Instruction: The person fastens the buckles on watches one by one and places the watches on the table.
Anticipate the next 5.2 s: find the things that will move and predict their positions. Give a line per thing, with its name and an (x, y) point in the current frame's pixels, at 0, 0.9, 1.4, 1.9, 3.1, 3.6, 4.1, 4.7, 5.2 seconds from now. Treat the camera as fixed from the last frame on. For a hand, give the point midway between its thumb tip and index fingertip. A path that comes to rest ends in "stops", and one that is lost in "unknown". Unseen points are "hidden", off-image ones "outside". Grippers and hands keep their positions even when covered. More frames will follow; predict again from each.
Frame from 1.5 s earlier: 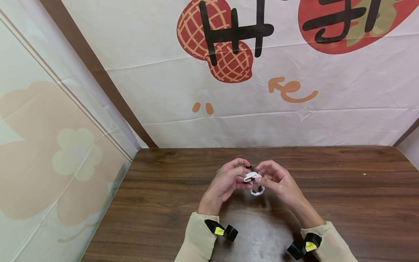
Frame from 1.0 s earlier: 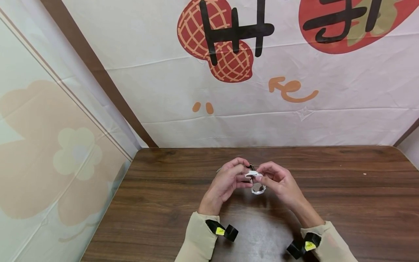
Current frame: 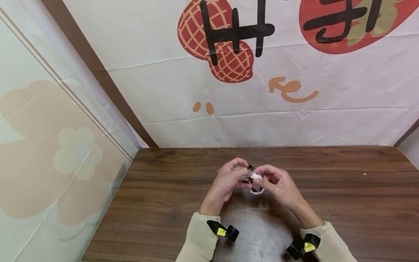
white watch: (257, 183) (255, 179) (255, 178) (255, 179) (255, 178) (256, 178) (258, 174) (257, 176) (256, 179)
left hand: (241, 170) (244, 164) (243, 165) (244, 165) (242, 166) (244, 165) (248, 166) stops
right hand: (246, 178) (249, 174) (248, 175) (248, 174) (248, 175) (249, 173) (252, 169) stops

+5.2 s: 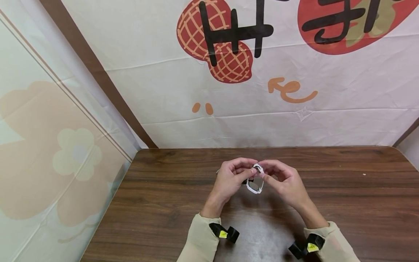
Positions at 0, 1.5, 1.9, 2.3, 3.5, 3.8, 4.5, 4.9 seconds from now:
white watch: (255, 179) (260, 180) (262, 180) (263, 179) (273, 177) (276, 175) stops
left hand: (248, 167) (250, 170) (252, 170) (252, 170) (260, 168) stops
right hand: (252, 170) (256, 171) (257, 172) (259, 172) (269, 170) stops

